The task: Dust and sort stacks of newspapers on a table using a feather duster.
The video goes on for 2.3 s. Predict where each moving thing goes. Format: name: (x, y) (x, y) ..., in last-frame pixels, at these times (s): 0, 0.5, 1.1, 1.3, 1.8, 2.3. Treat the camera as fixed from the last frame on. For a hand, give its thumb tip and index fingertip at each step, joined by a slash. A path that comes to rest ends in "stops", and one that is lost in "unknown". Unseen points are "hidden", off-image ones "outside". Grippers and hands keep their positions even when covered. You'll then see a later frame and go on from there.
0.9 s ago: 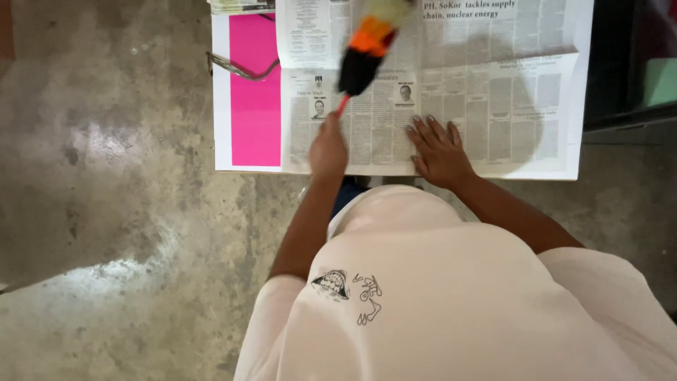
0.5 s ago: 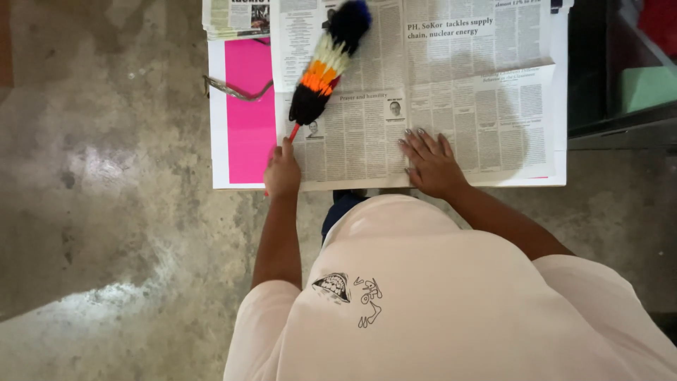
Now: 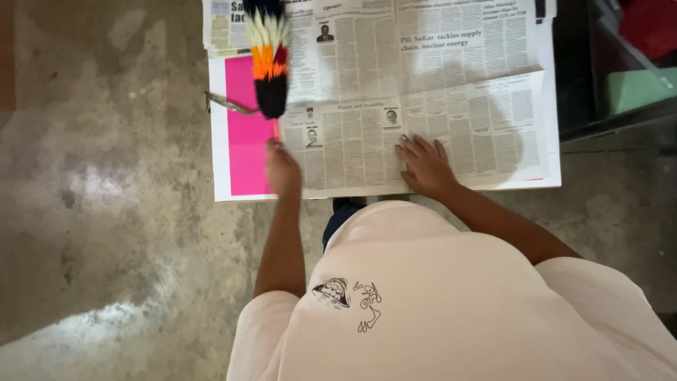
multicolored feather duster: (270, 61) (442, 44) (432, 128) (485, 156) (360, 96) (243, 102)
left hand: (284, 146)/(281, 136) (409, 173)/(420, 151) (404, 189)/(415, 164) (402, 193)/(413, 168) (414, 154)/(421, 142) (254, 165)/(254, 165)
right hand: (403, 171)/(398, 150) (447, 148)/(452, 122) (477, 216)/(479, 195) (503, 250)/(507, 214) (427, 176)/(422, 166) (541, 168)/(562, 168)

